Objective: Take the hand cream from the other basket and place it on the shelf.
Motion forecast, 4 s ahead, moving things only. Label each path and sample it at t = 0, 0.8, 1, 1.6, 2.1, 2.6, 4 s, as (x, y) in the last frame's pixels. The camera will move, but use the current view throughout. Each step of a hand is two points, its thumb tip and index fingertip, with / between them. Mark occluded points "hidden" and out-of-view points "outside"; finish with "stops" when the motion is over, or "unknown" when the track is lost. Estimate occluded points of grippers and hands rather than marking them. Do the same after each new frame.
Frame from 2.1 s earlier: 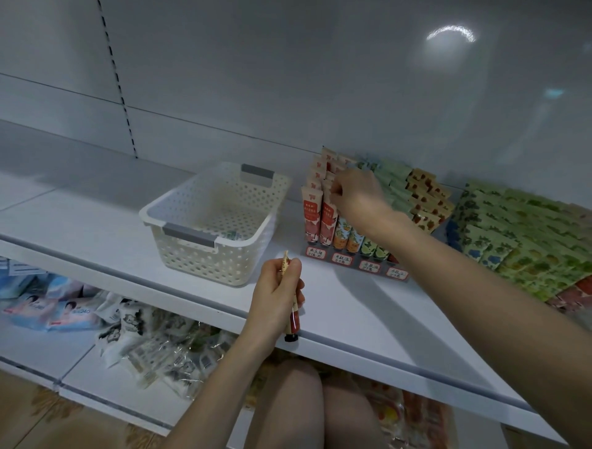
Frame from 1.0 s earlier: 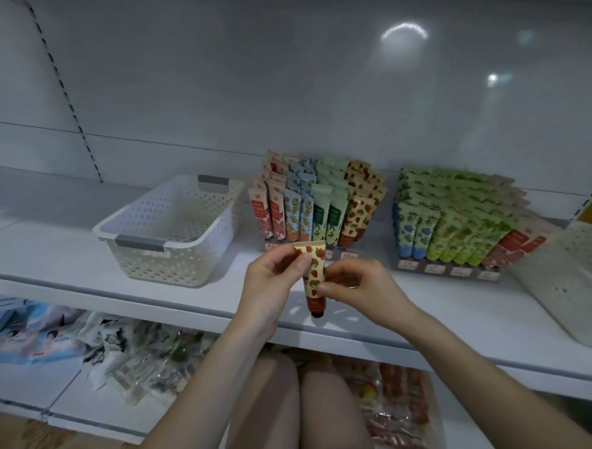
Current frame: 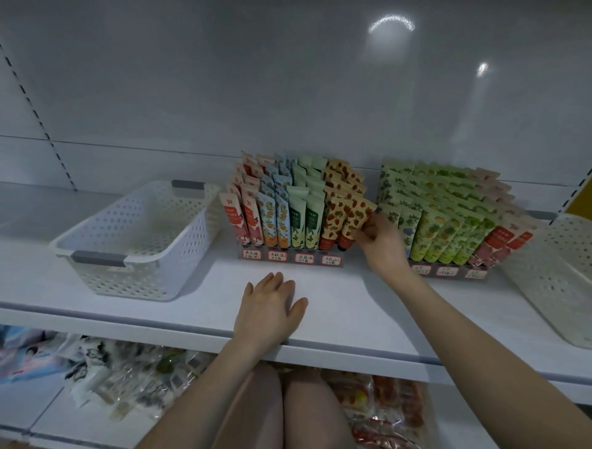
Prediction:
tan patterned hand cream tube with red end: (355, 222) (359, 219) (356, 221) (348, 224) (347, 225) (347, 224) (346, 231)
left hand: (303, 298)/(284, 305) (302, 298)/(284, 303) (302, 298)/(285, 301) (302, 297)/(285, 300) (304, 298)/(290, 293) stops
right hand: (355, 229)/(359, 227) (358, 227)/(366, 232) (354, 228)/(361, 229) (349, 229)/(355, 227) (345, 229)/(355, 230) (348, 224)/(362, 214) (343, 194)/(346, 207)

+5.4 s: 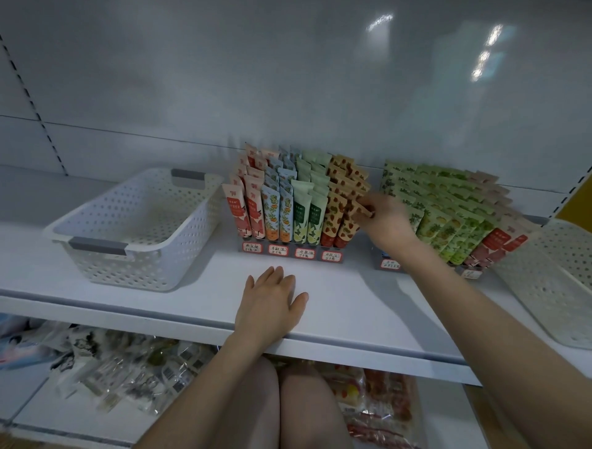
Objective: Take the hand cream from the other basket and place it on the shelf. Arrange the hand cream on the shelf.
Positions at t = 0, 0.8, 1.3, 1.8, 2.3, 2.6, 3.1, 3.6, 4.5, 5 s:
left hand: (303, 292)/(285, 294) (303, 293)/(284, 295) (300, 291)/(286, 301) (265, 321)/(254, 319) (253, 274)/(245, 258) (206, 239)/(207, 235) (219, 176)/(224, 178) (233, 184)/(237, 189) (216, 158)/(222, 159) (235, 169)/(239, 172)
right hand: (359, 210)/(354, 201) (351, 216)/(356, 201) (360, 212)/(367, 196) (368, 247)/(367, 239) (352, 243)/(356, 236) (305, 230)/(310, 220) (250, 181)/(261, 188) (262, 181)/(264, 190) (264, 165)/(265, 170) (265, 172)/(264, 180)

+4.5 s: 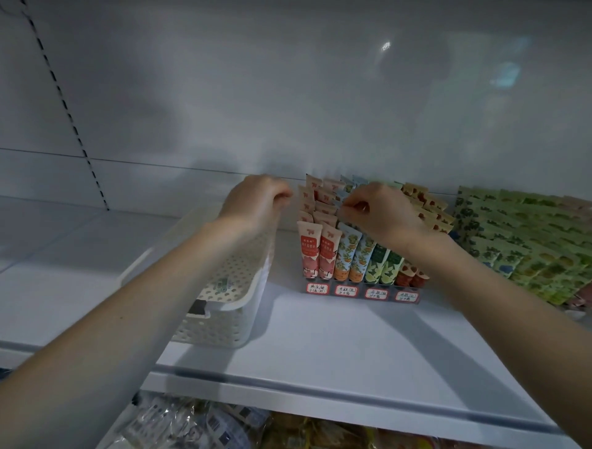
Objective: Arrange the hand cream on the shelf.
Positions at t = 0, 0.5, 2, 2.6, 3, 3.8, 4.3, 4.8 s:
left hand: (285, 194)/(289, 194) (301, 204)/(305, 207) (304, 198)/(312, 203) (306, 200)/(306, 206) (303, 222)/(307, 225) (287, 197)/(294, 195) (304, 195)/(308, 193) (292, 181)/(295, 181)
right hand: (341, 202)/(339, 206) (337, 208)/(334, 216) (325, 219)/(328, 209) (326, 219)/(331, 214) (327, 221)/(329, 220) (338, 194)/(337, 199) (328, 195)/(333, 201) (330, 179)/(337, 186)

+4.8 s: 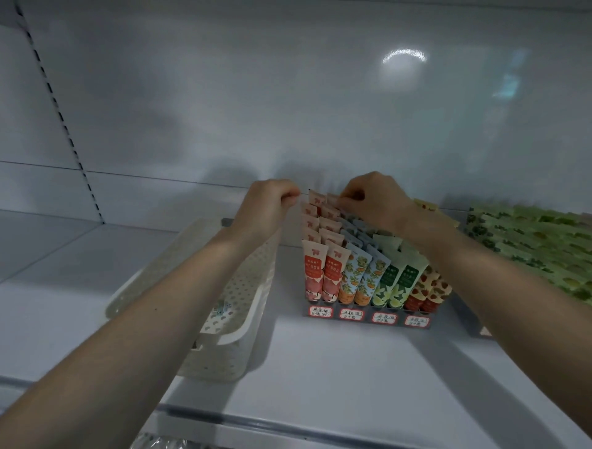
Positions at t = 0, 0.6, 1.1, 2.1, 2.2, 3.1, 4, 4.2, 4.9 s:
left hand: (293, 197)/(297, 197) (311, 201)/(315, 197) (303, 185)/(307, 179) (305, 185)/(309, 185) (305, 185)/(309, 186) (303, 187)/(310, 188) (300, 183)/(305, 178) (321, 172)/(323, 168) (347, 189)/(353, 189)
right hand: (333, 195)/(341, 202) (332, 200)/(337, 208) (341, 182)/(344, 188) (329, 189)/(336, 192) (328, 190)/(336, 192) (328, 192)/(331, 195) (330, 182)/(339, 189) (348, 157)/(355, 167) (361, 188)/(362, 188)

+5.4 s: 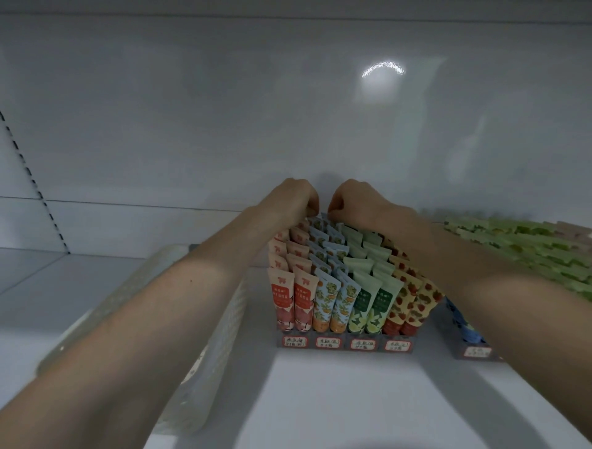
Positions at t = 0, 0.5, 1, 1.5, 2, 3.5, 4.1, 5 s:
left hand: (307, 206)/(315, 207) (304, 208)/(315, 210) (308, 206)/(315, 203) (317, 224)/(327, 226) (315, 223)/(323, 223) (315, 241)/(321, 240) (319, 248)/(326, 249) (317, 250)/(324, 255)
right hand: (327, 210)/(328, 211) (328, 210)/(330, 211) (328, 210)/(332, 212) (332, 228)/(337, 228) (338, 222)/(342, 228) (341, 239)/(355, 241) (341, 255)/(351, 257) (341, 254)/(349, 257)

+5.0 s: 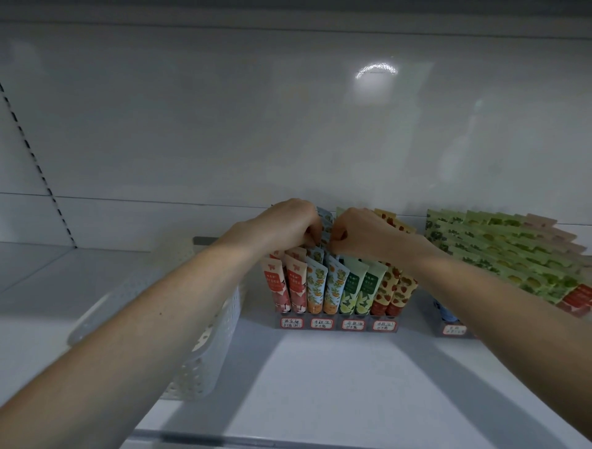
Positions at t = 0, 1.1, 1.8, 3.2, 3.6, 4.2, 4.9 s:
left hand: (311, 240)/(318, 244) (325, 255)/(329, 254) (307, 220)/(313, 221) (354, 255)/(364, 254) (353, 252)/(364, 253) (347, 232)/(352, 230) (336, 233)/(352, 239)
right hand: (333, 242)/(340, 246) (336, 259)/(340, 266) (340, 241)/(343, 252) (383, 253)/(383, 259) (378, 257)/(372, 259) (387, 232)/(379, 237) (372, 244)/(362, 247)

